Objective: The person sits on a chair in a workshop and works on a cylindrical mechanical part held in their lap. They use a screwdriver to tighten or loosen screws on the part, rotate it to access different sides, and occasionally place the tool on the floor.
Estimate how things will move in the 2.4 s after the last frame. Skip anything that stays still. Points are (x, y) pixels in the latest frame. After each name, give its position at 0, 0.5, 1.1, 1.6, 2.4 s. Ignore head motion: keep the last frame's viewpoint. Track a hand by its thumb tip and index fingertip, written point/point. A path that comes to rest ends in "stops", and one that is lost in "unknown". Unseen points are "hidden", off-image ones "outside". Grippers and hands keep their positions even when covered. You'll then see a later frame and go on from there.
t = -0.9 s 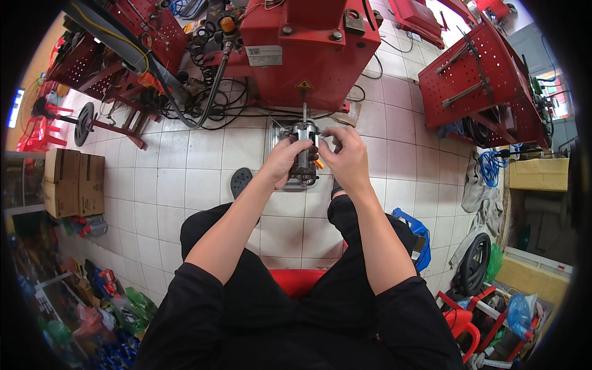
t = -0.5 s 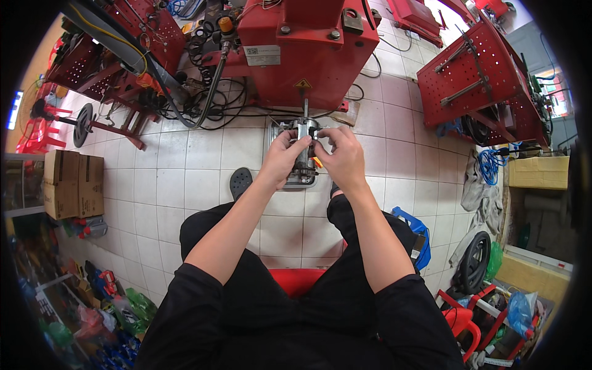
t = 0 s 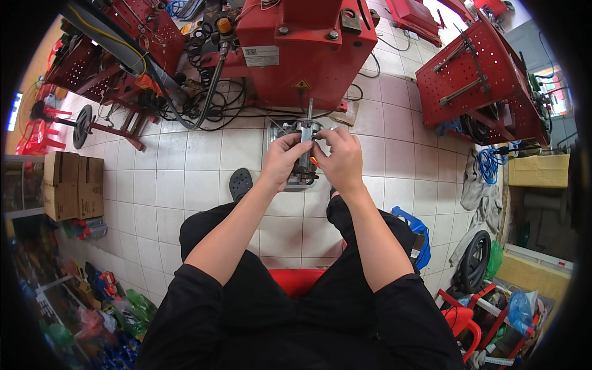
left hand: (307, 140)/(310, 140) (304, 138)/(306, 141) (297, 135)/(297, 130) (294, 134)/(291, 132) (290, 135)/(291, 135)
right hand: (316, 145)/(320, 138) (316, 147)/(320, 141) (301, 151)/(306, 150) stops

